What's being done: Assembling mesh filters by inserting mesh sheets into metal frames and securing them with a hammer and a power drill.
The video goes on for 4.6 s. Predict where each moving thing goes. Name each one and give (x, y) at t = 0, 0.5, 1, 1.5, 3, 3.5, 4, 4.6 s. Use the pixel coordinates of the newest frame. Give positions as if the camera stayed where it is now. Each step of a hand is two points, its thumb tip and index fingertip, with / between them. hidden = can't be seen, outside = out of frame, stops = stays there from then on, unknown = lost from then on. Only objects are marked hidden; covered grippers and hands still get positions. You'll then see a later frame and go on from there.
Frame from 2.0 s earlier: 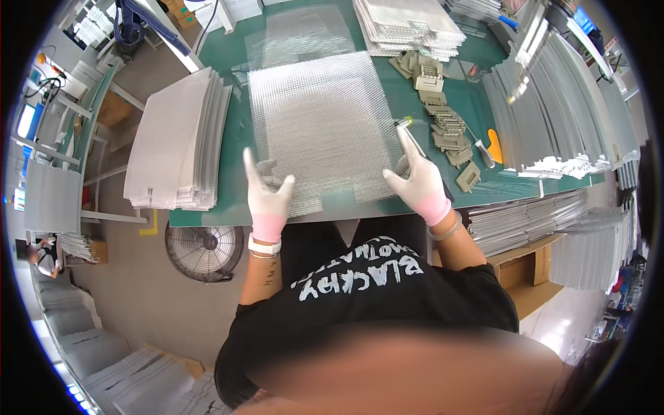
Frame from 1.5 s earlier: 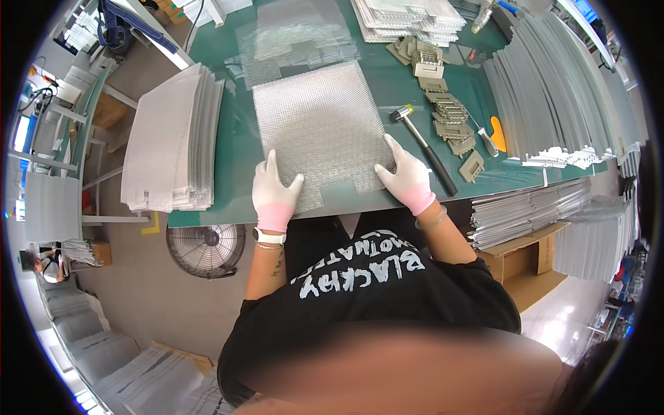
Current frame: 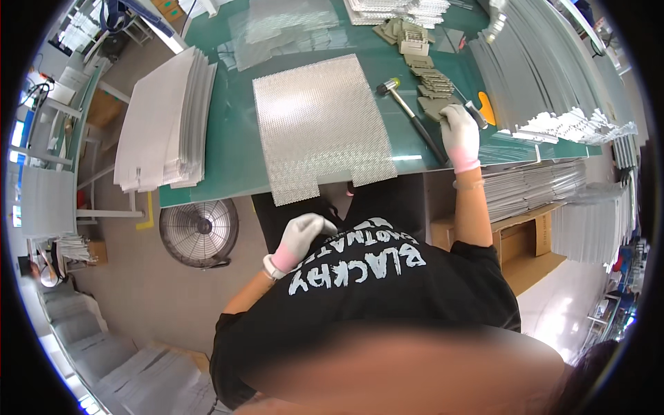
silver mesh sheet: (322, 127) (322, 127) (322, 127) (322, 127) (341, 124) (333, 109) stops
olive plastic latch: hidden (343, 197) (342, 196) (346, 197) (363, 185) (328, 158) stops
bendable aluminium frame strip: hidden hidden hidden hidden hidden hidden (434, 187) (392, 212)
left hand: (323, 225)/(329, 221) (317, 199)/(327, 196) (332, 201)/(339, 206) (332, 215)/(343, 207) (354, 167)/(365, 144) (371, 229)/(378, 224) (374, 206)/(383, 197) (155, 189)/(157, 173)
right hand: (442, 120)/(444, 113) (353, 197)/(342, 195) (355, 195)/(349, 200) (369, 184)/(364, 193) (355, 202)/(352, 202) (458, 193)/(460, 190) (353, 226)/(356, 222) (505, 176)/(498, 173)

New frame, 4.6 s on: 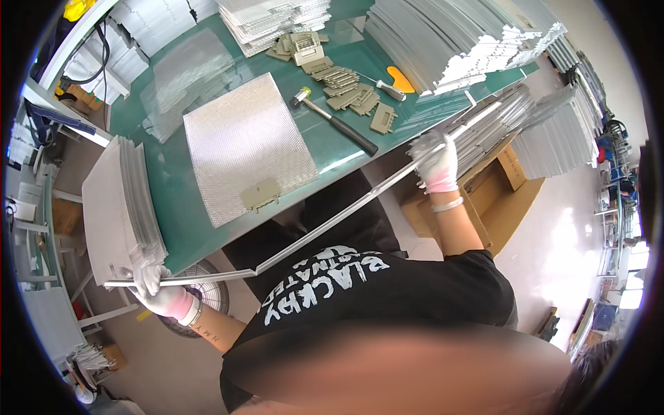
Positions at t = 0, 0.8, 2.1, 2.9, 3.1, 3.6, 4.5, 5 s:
silver mesh sheet: (249, 145) (249, 145) (220, 148) (224, 135) (225, 112) (202, 120) (202, 70) (198, 86)
olive plastic latch: (260, 194) (260, 194) (238, 175) (252, 165) (264, 160) (254, 198) (239, 137) (235, 144)
bendable aluminium frame strip: (337, 220) (343, 191) (337, 189) (355, 200) (362, 199) (359, 207) (305, 90) (295, 107)
left hand: (130, 279)/(125, 264) (252, 229)/(238, 212) (283, 140)/(288, 134) (191, 211)/(179, 186) (199, 211)/(186, 190) (170, 250)/(159, 221) (190, 164)/(183, 154) (136, 147)/(127, 137)
right hand: (444, 134)/(436, 134) (314, 90)/(309, 98) (293, 142)/(282, 128) (298, 123)/(304, 127) (321, 117)/(313, 114) (331, 129)/(336, 134) (286, 103)/(279, 86) (281, 37)/(281, 31)

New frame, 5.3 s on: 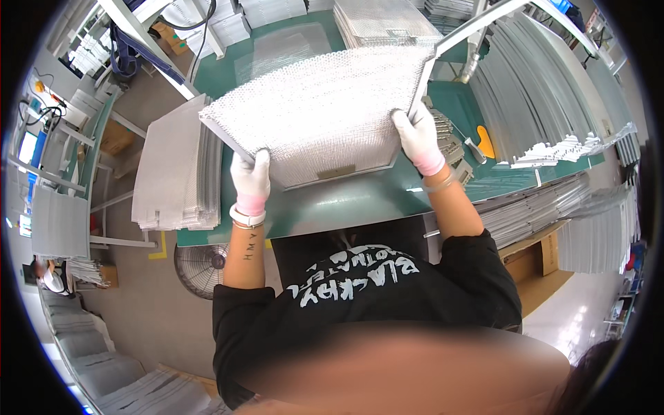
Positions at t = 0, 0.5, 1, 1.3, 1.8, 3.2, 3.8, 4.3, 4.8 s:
silver mesh sheet: (324, 119) (323, 135) (353, 240) (356, 246) (330, 146) (355, 254) (326, 132) (325, 131) (347, 224)
olive plastic latch: (336, 172) (333, 175) (335, 176) (347, 180) hidden hidden (334, 177) (332, 174) (327, 178)
bendable aluminium frame strip: (397, 150) (398, 158) (403, 179) (412, 189) (406, 142) (408, 190) (413, 118) (403, 136) (395, 164)
left hand: (262, 152)/(252, 135) (221, 140)/(220, 128) (278, 241)/(328, 211) (322, 230)/(347, 197) (225, 171)/(230, 160) (360, 196)/(372, 182) (228, 150)/(217, 136) (232, 140)/(214, 127) (289, 232)/(305, 219)
right hand: (396, 110)/(391, 94) (416, 85)/(409, 75) (459, 235)/(443, 227) (448, 250)/(443, 245) (426, 105)/(421, 97) (455, 245)/(442, 237) (376, 150)/(387, 117) (406, 129)/(401, 103) (457, 210)/(445, 188)

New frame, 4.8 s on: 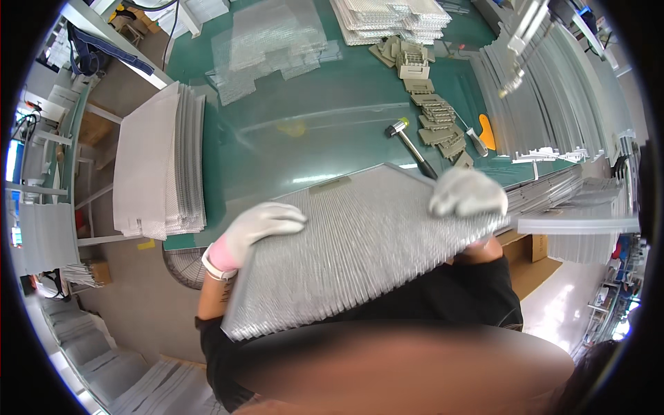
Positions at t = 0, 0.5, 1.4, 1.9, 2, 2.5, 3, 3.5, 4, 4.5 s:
silver mesh sheet: (353, 244) (368, 258) (338, 158) (352, 220) (358, 244) (362, 253) (359, 253) (360, 252) (362, 259) (318, 122)
olive plastic latch: (330, 187) (336, 188) (335, 184) (335, 181) (335, 180) (333, 184) (336, 182) (340, 181) (335, 203) (327, 186)
bendable aluminium frame strip: (413, 175) (425, 191) (430, 148) (415, 163) (421, 170) (417, 182) (423, 183) (424, 183) (419, 182) (422, 111)
left hand: (284, 241)/(302, 224) (267, 202)/(283, 192) (215, 217)/(216, 196) (250, 279)/(260, 252) (272, 269)/(290, 249) (284, 215)/(298, 194) (309, 179)/(312, 176) (347, 167)/(362, 159) (318, 197)/(338, 185) (201, 142)/(187, 128)
right hand: (480, 244)/(470, 215) (489, 270)/(476, 254) (444, 109)/(438, 102) (471, 181)/(451, 177) (481, 228)/(458, 214) (481, 266)/(456, 243) (474, 260)/(456, 240) (473, 258)/(457, 239) (456, 234)/(455, 222) (375, 143)/(381, 104)

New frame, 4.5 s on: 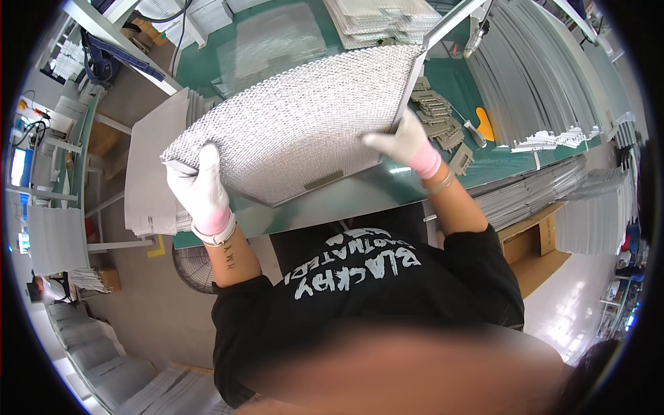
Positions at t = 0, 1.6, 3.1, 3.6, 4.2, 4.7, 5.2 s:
silver mesh sheet: (311, 122) (365, 245) (316, 160) (345, 163) (357, 178) (336, 195) (328, 171)
olive plastic latch: (324, 179) (323, 187) (325, 195) (342, 191) (365, 208) (354, 214) (340, 210)
bendable aluminium frame strip: (404, 104) (406, 172) (409, 155) (426, 161) (390, 131) (329, 162) (309, 120)
left hand: (208, 146)/(195, 134) (304, 246)/(319, 216) (224, 174)/(221, 178) (259, 189)/(251, 182) (254, 184)/(244, 173) (275, 179)/(227, 163) (271, 135)/(204, 119)
right hand: (366, 139)/(368, 103) (477, 234)/(455, 218) (446, 102)/(440, 96) (458, 116)/(522, 81) (460, 156)/(449, 116) (406, 166)/(373, 154) (400, 138)/(346, 118)

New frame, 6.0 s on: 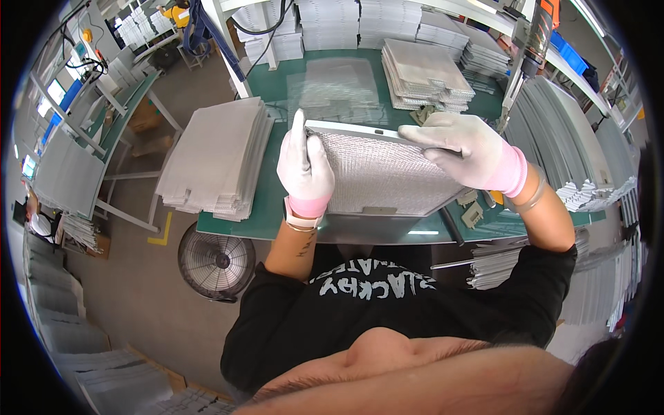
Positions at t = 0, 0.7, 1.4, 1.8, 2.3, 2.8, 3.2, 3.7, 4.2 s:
silver mesh sheet: (379, 174) (377, 174) (380, 179) (382, 184) (384, 185) (304, 151) (320, 133) (336, 129) (345, 132)
olive plastic latch: (379, 211) (379, 210) (384, 211) (385, 209) (386, 205) (336, 165) (297, 137) (301, 130) (304, 123)
bendable aluminium frame strip: (373, 132) (374, 131) (370, 137) (330, 133) (345, 131) (313, 139) (332, 115) (345, 107) (349, 110)
black-handled hammer with yellow tip: (448, 221) (448, 221) (448, 221) (448, 221) (448, 221) (439, 204) (540, 159) (473, 167) (445, 191)
left hand: (310, 138)/(300, 111) (315, 137)/(303, 113) (318, 141)/(303, 125) (321, 141)/(308, 125) (319, 139)/(307, 119) (418, 174)/(435, 163) (418, 150)/(405, 137) (427, 149)/(412, 137) (434, 138)/(420, 140)
right hand: (434, 154)/(404, 129) (432, 152)/(401, 131) (401, 148)/(388, 130) (349, 144)/(351, 127) (366, 139)/(365, 112) (445, 217)/(448, 205) (521, 194)/(533, 153) (483, 194)/(486, 160) (513, 101)/(526, 97)

